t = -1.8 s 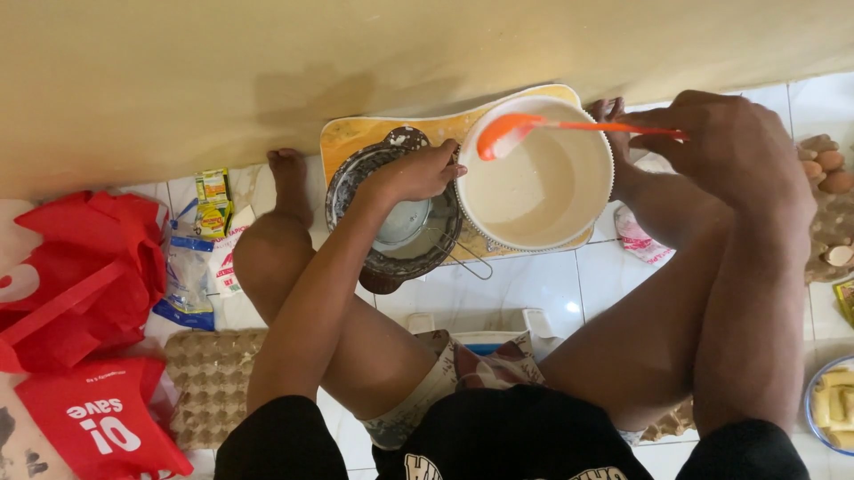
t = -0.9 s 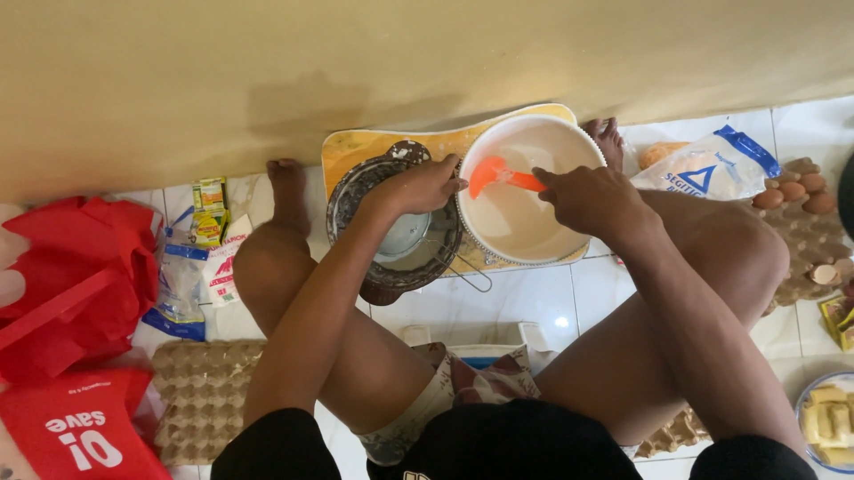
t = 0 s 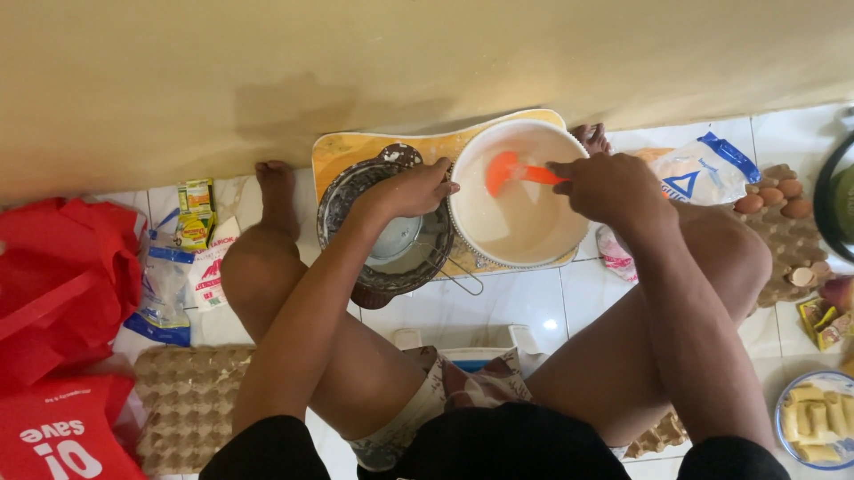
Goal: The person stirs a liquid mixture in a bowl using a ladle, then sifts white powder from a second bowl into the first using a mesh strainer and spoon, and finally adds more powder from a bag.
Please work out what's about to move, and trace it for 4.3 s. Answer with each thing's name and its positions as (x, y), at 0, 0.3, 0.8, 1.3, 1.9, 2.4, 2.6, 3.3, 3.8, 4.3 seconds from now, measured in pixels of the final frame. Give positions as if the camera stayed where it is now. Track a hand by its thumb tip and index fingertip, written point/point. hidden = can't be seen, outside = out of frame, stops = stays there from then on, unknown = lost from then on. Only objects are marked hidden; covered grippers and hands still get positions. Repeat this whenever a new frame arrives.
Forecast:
orange plastic ladle: (543, 175) (532, 199) (536, 177) (567, 197) (531, 177) (541, 164) (527, 175) (544, 174) (541, 181) (540, 169)
right hand: (564, 184)/(553, 185) (555, 209)/(529, 198) (555, 188)/(539, 178) (589, 204)/(590, 210) (554, 190)/(537, 174) (575, 182)/(563, 176) (561, 195)/(539, 184) (595, 189)/(545, 174) (572, 198)/(554, 190) (572, 195)/(550, 178)

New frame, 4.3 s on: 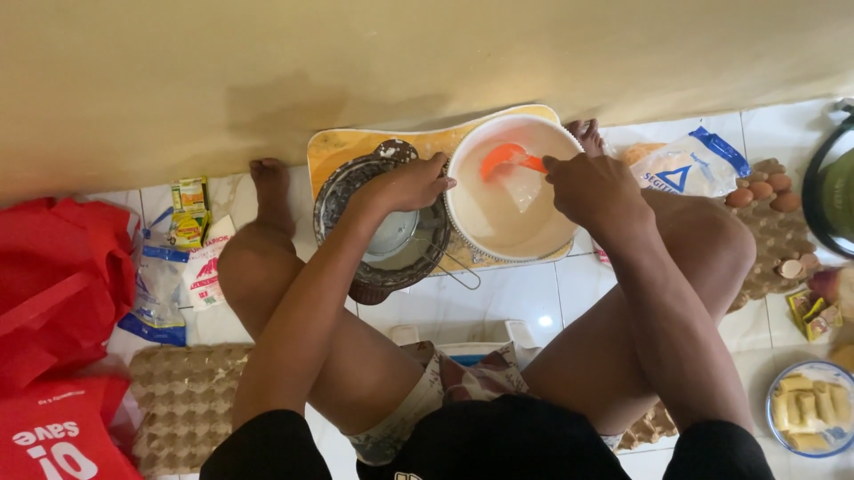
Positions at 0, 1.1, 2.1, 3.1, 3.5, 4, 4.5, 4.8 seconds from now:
orange plastic ladle: (536, 164) (553, 206) (529, 188) (543, 193) (563, 159) (552, 192) (518, 174) (560, 186)
left hand: (453, 182)/(444, 160) (451, 178)/(444, 172) (455, 181)/(446, 164) (452, 179)/(444, 172) stops
right hand: (568, 189)/(546, 172) (583, 196)/(589, 197) (533, 173)/(546, 195) (556, 179)/(553, 194) (576, 147)/(582, 171) (574, 186)/(591, 198) (533, 175)/(527, 184) (578, 151)/(601, 197)

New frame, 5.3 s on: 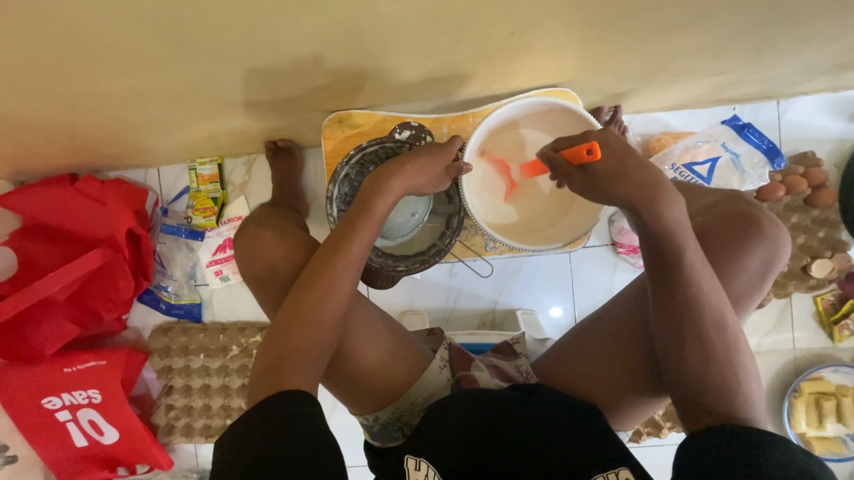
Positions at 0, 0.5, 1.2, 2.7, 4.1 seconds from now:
orange plastic ladle: (536, 167) (568, 145) (564, 143) (530, 159) (531, 175)
left hand: (468, 164)/(459, 142) (468, 165)/(456, 163) (468, 165)/(455, 164) (470, 165)/(461, 149) (465, 165)/(458, 160)
right hand: (545, 158)/(547, 176) (591, 136)/(606, 156) (572, 146)/(596, 170) (537, 151)/(531, 160) (537, 171)/(527, 180)

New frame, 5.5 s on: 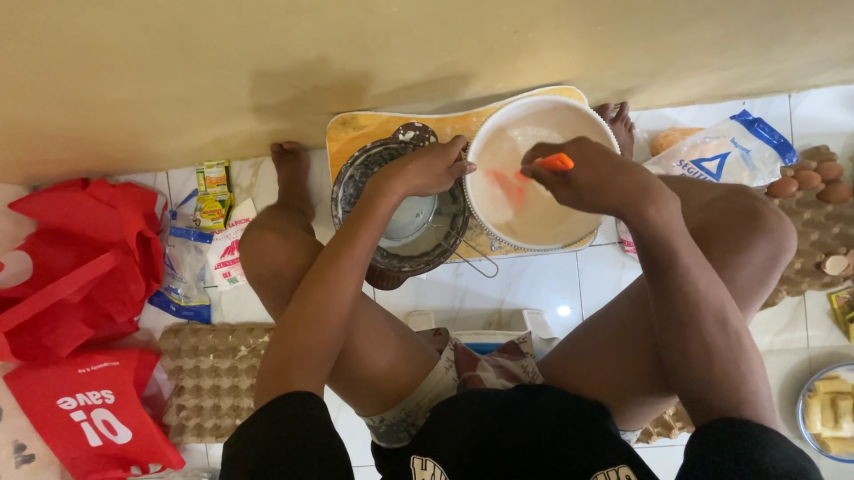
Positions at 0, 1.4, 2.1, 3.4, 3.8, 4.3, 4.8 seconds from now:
orange plastic ladle: (527, 172) (526, 160) (525, 162) (528, 165) (589, 159) (558, 137) (574, 158)
left hand: (472, 162)/(466, 145) (472, 163)/(466, 142) (472, 165)/(462, 158) (473, 166)/(465, 154) (474, 167)/(463, 161) (474, 165)/(459, 166) (473, 166)/(456, 168)
right hand: (536, 173)/(529, 178) (545, 159)/(519, 154) (534, 160)/(519, 159) (539, 163)/(519, 159) (607, 148)/(624, 174) (572, 138)/(561, 157) (579, 132)/(597, 153)

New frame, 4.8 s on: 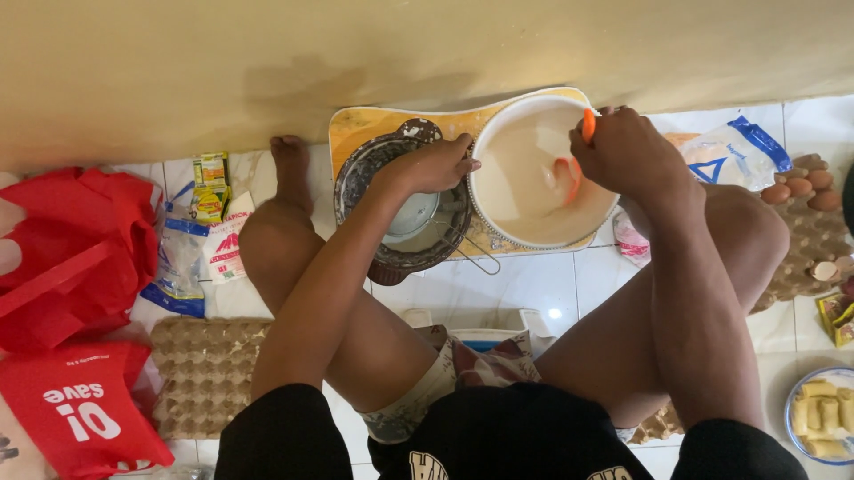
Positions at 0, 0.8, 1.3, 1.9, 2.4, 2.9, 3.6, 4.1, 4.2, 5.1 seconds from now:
orange plastic ladle: (578, 157) (561, 183) (533, 158) (568, 136) (543, 183) (570, 140) (570, 138) (548, 183) (535, 169) (537, 180)
right hand: (584, 131)/(600, 152) (571, 173)/(592, 187) (545, 161)/(532, 159) (588, 145)/(563, 135) (557, 194)/(549, 190) (594, 141)/(600, 164) (592, 137)/(593, 156) (557, 181)/(550, 176) (551, 170)/(536, 170) (542, 182)/(541, 185)

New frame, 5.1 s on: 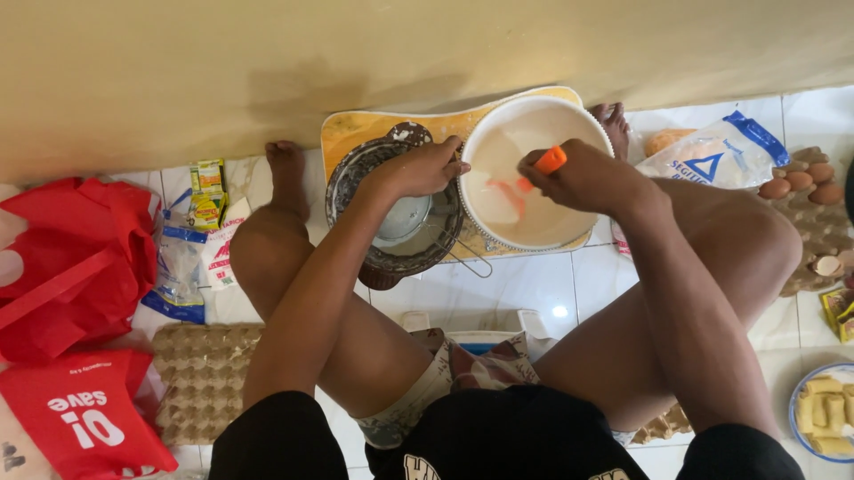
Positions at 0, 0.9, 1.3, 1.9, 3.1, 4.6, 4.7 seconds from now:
orange plastic ladle: (527, 180) (530, 151) (560, 184) (579, 171) (573, 144) (542, 158) (546, 166)
left hand: (465, 165)/(458, 154) (463, 164)/(455, 161) (463, 166)/(460, 151) (459, 171)/(460, 141) (465, 170)/(467, 130) stops
right hand: (532, 182)/(531, 186) (529, 158)/(520, 156) (561, 180)/(559, 186) (592, 175)/(599, 181) (588, 133)/(609, 159) (561, 152)/(586, 164) (565, 162)/(583, 176)

